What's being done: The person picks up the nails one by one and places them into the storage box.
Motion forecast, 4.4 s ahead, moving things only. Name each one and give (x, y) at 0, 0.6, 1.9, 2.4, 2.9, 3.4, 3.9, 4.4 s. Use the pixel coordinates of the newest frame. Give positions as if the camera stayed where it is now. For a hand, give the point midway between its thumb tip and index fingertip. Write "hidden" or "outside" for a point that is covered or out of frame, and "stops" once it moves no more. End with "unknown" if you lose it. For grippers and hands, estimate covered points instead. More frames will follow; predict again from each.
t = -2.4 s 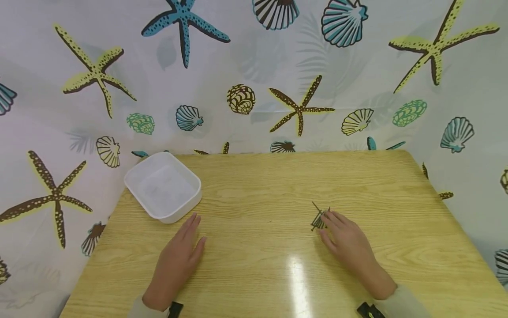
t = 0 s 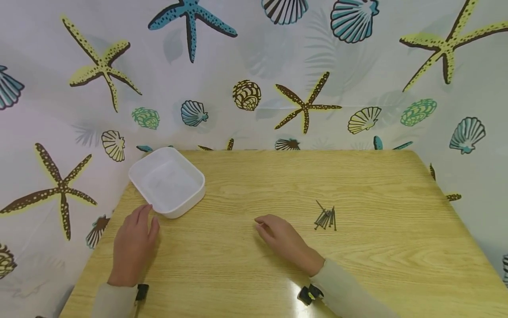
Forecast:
white plastic storage box: (167, 182) (167, 182) (167, 182) (167, 182) (171, 182) (172, 184) (182, 191) (194, 192)
left hand: (160, 210) (158, 205) (146, 191) (144, 180) (146, 167) (151, 167) (151, 173) (165, 176)
right hand: (258, 221) (236, 216) (206, 210) (203, 204) (200, 203) (197, 205) (216, 198) (235, 192)

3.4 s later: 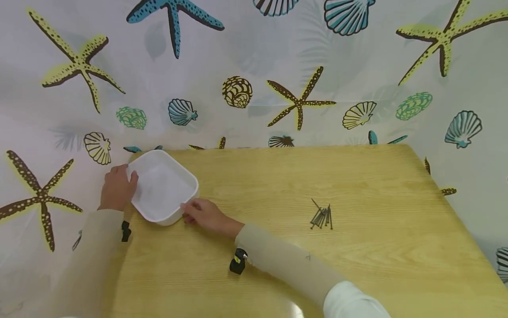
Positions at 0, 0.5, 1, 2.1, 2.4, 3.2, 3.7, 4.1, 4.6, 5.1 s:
white plastic storage box: (162, 187) (172, 194) (185, 194) (229, 191) (240, 190) (268, 189) (272, 189) stops
left hand: (139, 169) (139, 176) (154, 179) (192, 184) (203, 184) (229, 182) (231, 184) (231, 175) stops
right hand: (189, 208) (208, 201) (227, 193) (269, 174) (280, 174) (307, 174) stops

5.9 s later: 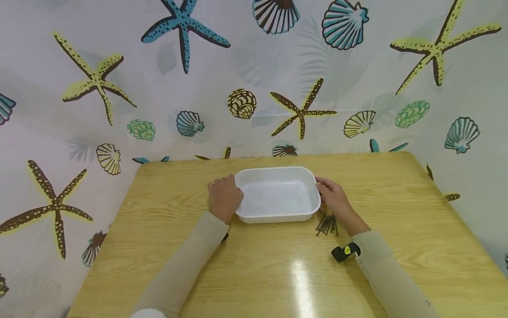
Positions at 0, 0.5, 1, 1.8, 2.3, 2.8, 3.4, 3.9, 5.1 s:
dark metal nail: (322, 212) (322, 212) hidden hidden hidden (325, 213) (341, 223) (340, 227) (340, 207)
right hand: (314, 179) (320, 198) (319, 208) (314, 203) (310, 209) (322, 211) (340, 219) (338, 225) (342, 209)

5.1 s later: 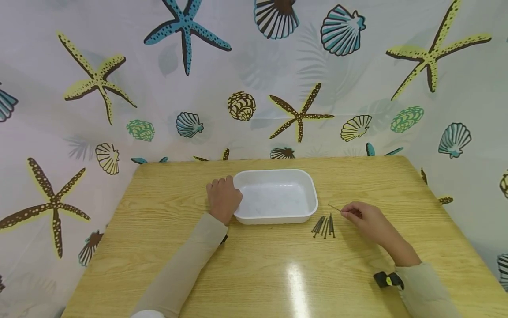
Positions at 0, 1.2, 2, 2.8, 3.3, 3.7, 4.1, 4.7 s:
dark metal nail: (337, 208) (291, 201) (274, 204) (273, 209) (275, 213) stops
right hand: (339, 211) (297, 203) (280, 204) (277, 208) stops

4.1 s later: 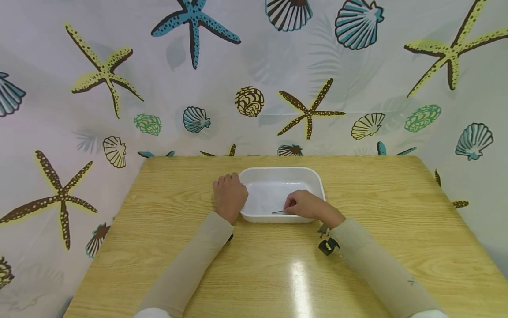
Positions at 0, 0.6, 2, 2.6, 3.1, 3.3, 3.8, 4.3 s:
right hand: (285, 208) (286, 210) (284, 196) (309, 189) (335, 197) (338, 206) (339, 215) (338, 219)

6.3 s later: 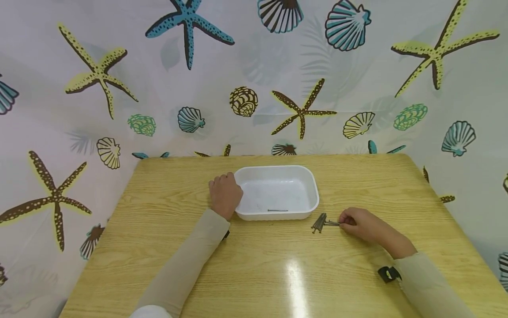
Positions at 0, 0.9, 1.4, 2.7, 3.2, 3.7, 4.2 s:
dark metal nail: (337, 223) (338, 216) (336, 207) (298, 194) (285, 195) (280, 197) (278, 198)
right hand: (337, 221) (338, 216) (336, 209) (301, 196) (289, 197) (283, 197) (282, 198)

